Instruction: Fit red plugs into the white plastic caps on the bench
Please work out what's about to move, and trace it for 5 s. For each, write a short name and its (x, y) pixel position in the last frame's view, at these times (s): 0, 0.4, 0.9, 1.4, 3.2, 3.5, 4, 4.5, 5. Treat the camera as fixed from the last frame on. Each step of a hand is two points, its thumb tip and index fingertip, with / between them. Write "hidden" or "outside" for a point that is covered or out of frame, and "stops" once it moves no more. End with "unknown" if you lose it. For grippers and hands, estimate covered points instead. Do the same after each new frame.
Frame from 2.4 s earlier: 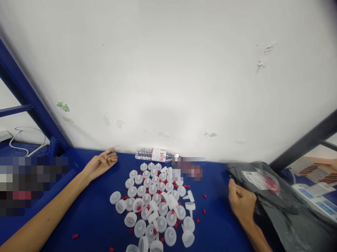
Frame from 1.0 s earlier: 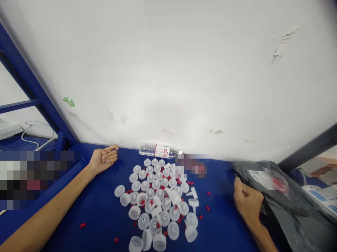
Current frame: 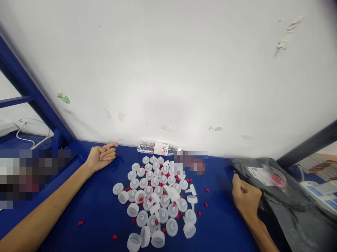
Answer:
right hand: (234, 177)/(243, 196) (234, 177)/(243, 196) (234, 177)/(244, 196) (234, 177)/(244, 196) (232, 177)/(242, 195) (231, 178)/(239, 196) (229, 178)/(239, 197) (225, 180)/(236, 198) (221, 186)/(234, 206)

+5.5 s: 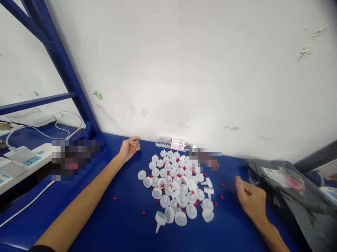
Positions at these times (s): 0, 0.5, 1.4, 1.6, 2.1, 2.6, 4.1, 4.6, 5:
white plastic nozzle cap: (208, 183) (208, 183) (208, 183) (208, 183) (208, 183) (214, 177) (226, 176) (221, 177) (221, 177)
right hand: (236, 179)/(249, 198) (235, 179)/(248, 197) (234, 178)/(248, 194) (234, 177)/(248, 194) (218, 180)/(215, 173) (217, 179)/(215, 174) (224, 175)/(224, 173) (223, 176)/(223, 174) (219, 185)/(226, 190)

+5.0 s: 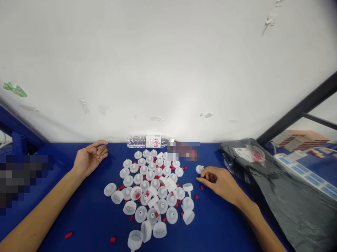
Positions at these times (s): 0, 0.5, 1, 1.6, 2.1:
small red plug: (199, 178) (206, 166) (200, 164) stops
right hand: (198, 178)/(204, 182) (207, 166)/(207, 166) (203, 165)/(201, 165) (201, 167)/(199, 166) (203, 168)/(201, 164)

